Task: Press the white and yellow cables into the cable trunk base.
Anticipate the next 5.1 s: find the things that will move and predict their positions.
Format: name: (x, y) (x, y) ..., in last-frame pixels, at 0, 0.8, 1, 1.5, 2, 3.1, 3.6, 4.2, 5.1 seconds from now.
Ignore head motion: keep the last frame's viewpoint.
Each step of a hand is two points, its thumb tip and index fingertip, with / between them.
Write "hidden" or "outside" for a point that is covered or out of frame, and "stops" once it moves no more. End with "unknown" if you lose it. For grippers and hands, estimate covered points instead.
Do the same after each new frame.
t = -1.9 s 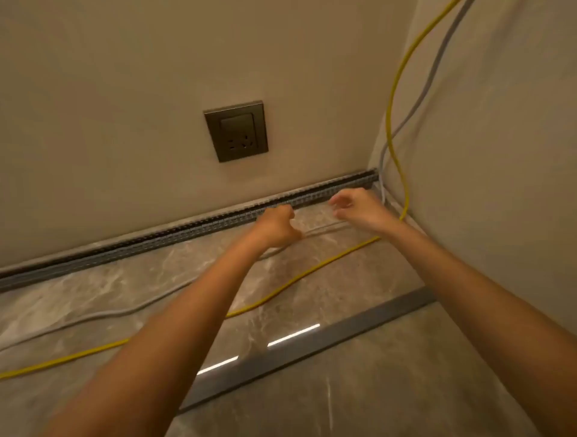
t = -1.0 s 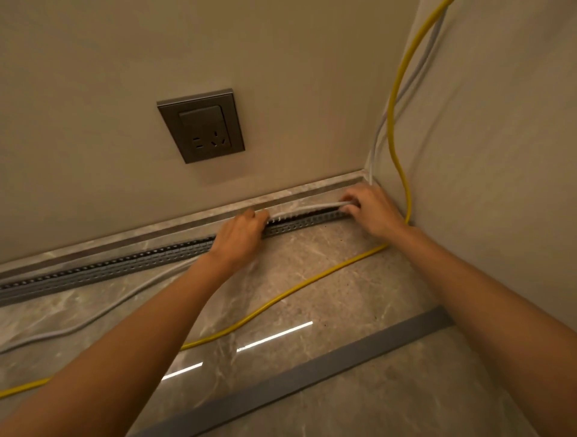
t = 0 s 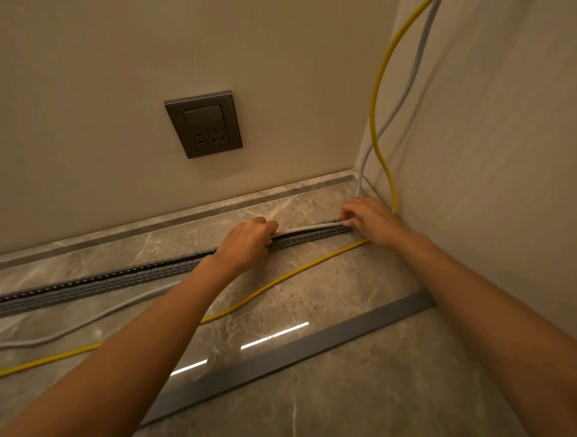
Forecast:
gray slotted cable trunk base: (158, 270) (162, 267) (78, 286) stops
white cable: (284, 232) (290, 240) (293, 251) (197, 292) (197, 292) (197, 292) (197, 292) (24, 332) outside
yellow cable: (288, 276) (288, 276) (288, 276) (299, 271) (295, 238) (306, 241) (297, 242) (223, 260) (192, 259)
left hand: (265, 234)/(267, 235) (265, 235)/(269, 232) (265, 233)/(270, 226) (294, 266)/(275, 238) (267, 246)/(272, 237) (273, 243)/(275, 239) (273, 244)/(271, 239) (186, 265)/(189, 250) (164, 260)/(172, 257)
right hand: (345, 224)/(346, 222) (349, 220)/(347, 221) (355, 226)/(349, 225) (358, 252)/(353, 245) (348, 230)/(347, 229) (353, 229)/(355, 231) (352, 220)/(346, 224) (259, 250)/(258, 244) (225, 250)/(224, 247)

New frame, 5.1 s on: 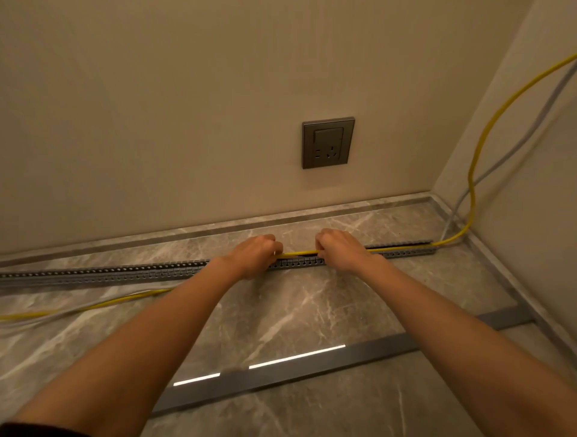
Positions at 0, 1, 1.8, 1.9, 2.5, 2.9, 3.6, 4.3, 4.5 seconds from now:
white cable: (234, 267) (197, 270) (178, 280) (168, 282) (105, 285) (107, 281) (104, 283) (52, 297) outside
yellow cable: (298, 253) (299, 258) (279, 263) (270, 262) (247, 264) (253, 263) (239, 270) (168, 275) (159, 276)
left hand: (275, 251)/(277, 251) (281, 248)/(280, 245) (255, 267)/(265, 260) (245, 265)/(256, 254) (214, 262)/(227, 257) (232, 261)/(237, 254) (221, 269)/(226, 264) (122, 310)/(130, 292) (114, 310)/(117, 297)
right hand: (324, 250)/(321, 248) (324, 254)/(318, 252) (300, 255)/(296, 252) (292, 256)/(286, 254) (276, 256)/(272, 255) (281, 256)/(276, 254) (256, 261)/(253, 260) (189, 268)/(184, 261) (187, 269)/(185, 268)

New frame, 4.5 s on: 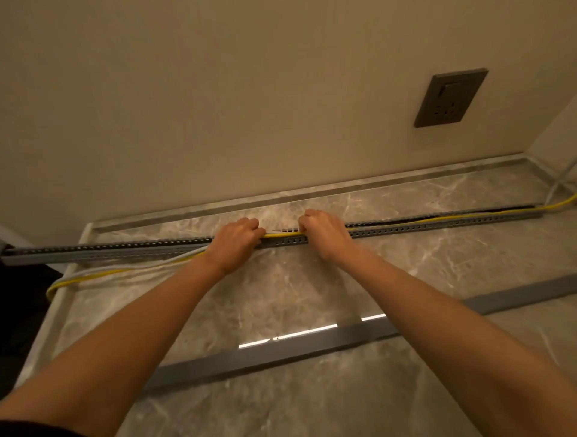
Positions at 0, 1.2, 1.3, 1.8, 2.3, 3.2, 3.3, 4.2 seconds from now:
white cable: (266, 234) (220, 243) (220, 242) (212, 247) (213, 246) (131, 247) (131, 249) (163, 250)
yellow cable: (282, 234) (289, 240) (290, 240) (288, 242) (217, 250) (214, 241) (214, 244) (172, 250)
left hand: (241, 267)/(246, 254) (266, 238)/(264, 235) (268, 238)/(265, 237) (263, 240)/(264, 239) (169, 279)/(182, 261) (178, 245)/(185, 248) (180, 242)/(189, 241) (143, 262)/(153, 242)
right hand: (312, 227)/(305, 227) (312, 235)/(307, 236) (312, 233)/(307, 233) (313, 231)/(308, 233) (237, 240)/(239, 238) (241, 238)/(238, 239) (237, 240)/(238, 241) (191, 245)/(188, 240)

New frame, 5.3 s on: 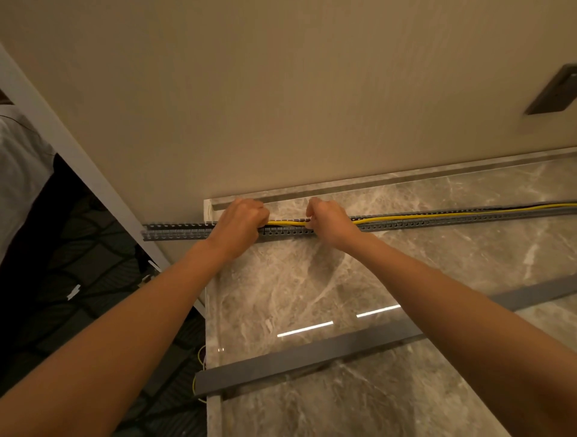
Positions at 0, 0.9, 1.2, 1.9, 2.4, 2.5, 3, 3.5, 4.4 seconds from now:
white cable: (284, 225) (231, 228) (245, 226) (278, 221) (225, 229) (220, 230) (214, 231) (218, 234) (202, 218)
yellow cable: (290, 223) (302, 224) (336, 225) (286, 223) stops
left hand: (235, 239)/(249, 239) (267, 217)/(272, 214) (287, 226)/(288, 221) (259, 224)/(263, 219) (207, 249)/(170, 238) (197, 250)/(177, 257) (184, 259)/(180, 263) (202, 274)/(197, 273) (153, 221)/(150, 224)
right hand: (311, 220)/(311, 217) (350, 224)/(341, 218) (379, 229)/(368, 216) (304, 222)/(297, 213) (231, 231)/(217, 222) (230, 231)/(219, 225) (228, 228)/(220, 226) (228, 229)/(220, 224) (230, 221)/(227, 213)

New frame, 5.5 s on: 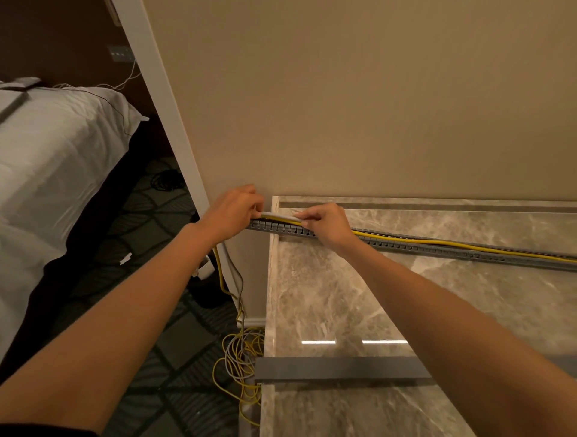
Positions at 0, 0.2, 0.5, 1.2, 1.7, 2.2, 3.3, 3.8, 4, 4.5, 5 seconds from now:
white cable: (284, 216) (285, 219) (287, 222) (316, 231) (338, 235) (343, 236) (403, 242) outside stops
yellow cable: (361, 233) (361, 233) (364, 235) (402, 242) (427, 246) (453, 249) (556, 261) outside outside outside outside
left hand: (258, 210)/(256, 211) (254, 213)/(254, 218) (262, 216)/(260, 217) (272, 222)/(279, 216) (315, 226)/(320, 224) (404, 240)/(408, 237) (526, 257)/(517, 249) outside outside outside outside
right hand: (306, 220)/(300, 214) (308, 220)/(302, 216) (307, 224)/(307, 227) (341, 237)/(337, 227) (354, 244)/(346, 231) (467, 270)/(456, 258) outside/(576, 258) outside outside outside outside

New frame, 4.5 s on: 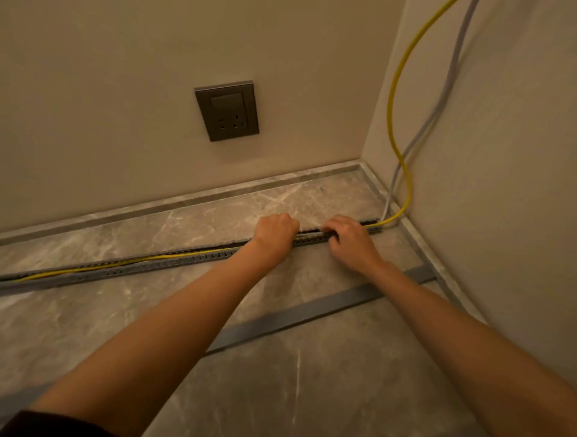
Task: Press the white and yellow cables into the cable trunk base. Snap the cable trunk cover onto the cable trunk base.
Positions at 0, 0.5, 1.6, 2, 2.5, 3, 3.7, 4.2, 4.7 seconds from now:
gray slotted cable trunk base: (158, 263) (158, 263) (158, 263) (158, 263) (158, 263) (158, 263) (171, 252) (169, 253) (176, 252)
yellow cable: (230, 250) (224, 245) (381, 181) stops
long gray cable trunk cover: (252, 330) (252, 330) (166, 351) (164, 298) (166, 270) (177, 256) (178, 256) (178, 258) (187, 262)
left hand: (282, 229)/(286, 222) (276, 226)/(276, 220) (341, 302)/(332, 278) (284, 264)/(279, 251) (292, 242)/(294, 224) (290, 230)/(292, 221) (308, 225)/(307, 221) (308, 227)/(309, 217) (316, 231)/(312, 219)
right hand: (334, 237)/(323, 233) (366, 224)/(356, 218) (365, 292)/(360, 272) (349, 244)/(345, 235) (325, 234)/(324, 222) (329, 229)/(326, 218) (328, 228)/(327, 218) (329, 227)/(326, 218) (336, 237)/(334, 226)

